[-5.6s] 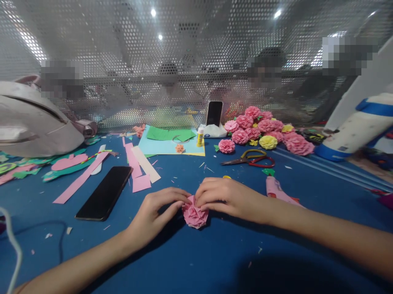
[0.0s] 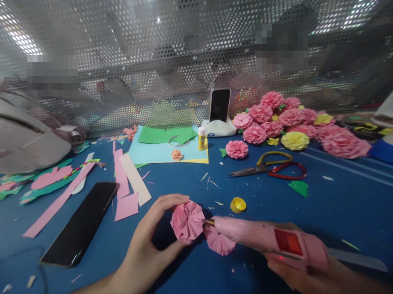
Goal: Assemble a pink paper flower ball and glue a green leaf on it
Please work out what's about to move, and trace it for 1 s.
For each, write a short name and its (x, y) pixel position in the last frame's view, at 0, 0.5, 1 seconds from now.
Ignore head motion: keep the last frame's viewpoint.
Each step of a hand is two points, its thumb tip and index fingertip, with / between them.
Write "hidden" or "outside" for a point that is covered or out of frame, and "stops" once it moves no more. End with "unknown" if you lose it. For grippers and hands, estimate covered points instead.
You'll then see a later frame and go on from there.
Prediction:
pink paper flower ball: (187, 221) (188, 225) (194, 236)
pink hot glue gun: (279, 243) (283, 250) hidden
left hand: (190, 232)/(188, 204) (192, 236)/(190, 207) (193, 245)/(201, 219)
right hand: (266, 264)/(247, 237) (270, 277)/(254, 261) unknown

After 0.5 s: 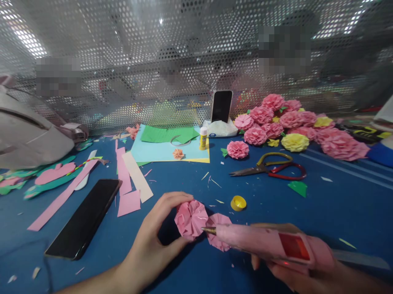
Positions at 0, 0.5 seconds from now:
pink paper flower ball: (191, 220) (196, 230)
left hand: (194, 231)/(193, 203) (196, 239)/(204, 214)

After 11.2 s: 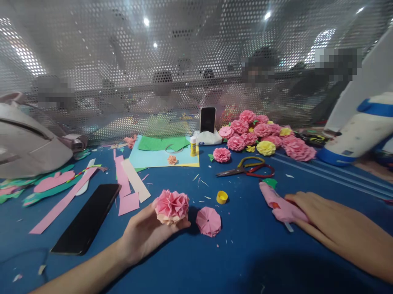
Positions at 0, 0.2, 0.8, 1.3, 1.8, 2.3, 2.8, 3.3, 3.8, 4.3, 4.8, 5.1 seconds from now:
pink paper flower ball: (171, 207) (173, 203) (178, 206) (180, 212) stops
pleated pink paper rosette: (208, 221) (208, 221) (204, 221) (211, 214) (212, 223) (213, 222) (204, 204) (185, 201) (181, 201) (181, 202) hidden hidden
pink hot glue gun: (281, 207) (277, 206) (259, 200) stops
left hand: (157, 201)/(175, 202) (159, 198)/(172, 199) (180, 216)/(176, 197) (180, 222)/(177, 204) (179, 222)/(177, 204) (179, 223)/(177, 204) (180, 224)/(177, 204) (181, 224)/(177, 202) (182, 223)/(178, 201) (181, 223)/(176, 201) (177, 223)/(176, 199) (176, 225)/(178, 199)
right hand: (289, 212)/(285, 206) (291, 212)/(281, 201) (215, 222)/(212, 227) (225, 214)/(221, 218) (218, 238)/(207, 218) (223, 225)/(209, 217) (211, 208)/(200, 195) (189, 206)/(181, 198) (189, 206)/(179, 208) (188, 210)/(180, 212) (186, 209)/(181, 204) (188, 202)/(188, 202)

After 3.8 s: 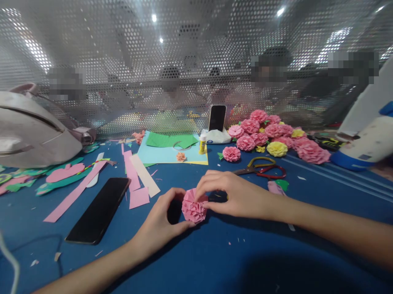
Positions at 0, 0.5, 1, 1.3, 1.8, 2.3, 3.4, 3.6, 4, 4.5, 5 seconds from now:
pink paper flower ball: (193, 208) (194, 209) (195, 207) (197, 210) (197, 215) (196, 215) (192, 206) (193, 204) (187, 197) (192, 203) (191, 201)
left hand: (196, 220)/(191, 198) (195, 220)/(190, 199) (192, 220)/(191, 196) (191, 222)/(195, 196) (194, 232)/(195, 199) (194, 232)/(196, 199) (192, 219)/(191, 192) (191, 215)/(190, 190) (178, 194)/(190, 194) (181, 198)/(191, 191) (185, 197)/(189, 194)
right hand: (205, 204)/(195, 205) (203, 208)/(196, 209) (204, 206)/(200, 202) (206, 200)/(207, 199) (208, 208)/(212, 209) (204, 205)/(208, 207) (199, 207)/(202, 212) (201, 200)/(203, 202) (207, 192)/(199, 188) (200, 195)/(197, 195) (198, 200)/(201, 205)

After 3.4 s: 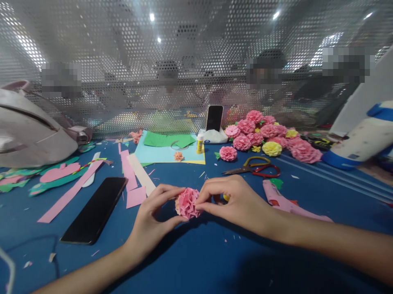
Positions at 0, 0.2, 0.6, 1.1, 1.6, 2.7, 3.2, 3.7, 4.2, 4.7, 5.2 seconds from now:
pink paper flower ball: (189, 204) (190, 202) (184, 195) (189, 201) (187, 199) (186, 196) (186, 197) (182, 196) (176, 195) (184, 198) (197, 210)
left hand: (189, 217)/(188, 191) (188, 213)/(187, 189) (175, 193)/(187, 192) (178, 196)/(188, 189) (182, 195)/(186, 192) (180, 194)/(184, 193) (180, 193)/(185, 193) (172, 193)/(186, 191) (172, 193)/(184, 195) (175, 198)/(189, 190) (179, 210)/(190, 189)
right hand: (196, 205)/(198, 210) (198, 198)/(200, 200) (203, 190)/(196, 186) (196, 193)/(194, 193) (195, 198)/(197, 203) (193, 199)/(190, 193) (192, 202)/(190, 197) (207, 192)/(197, 186) (194, 195)/(182, 194) (192, 220)/(183, 191) (206, 226)/(193, 204)

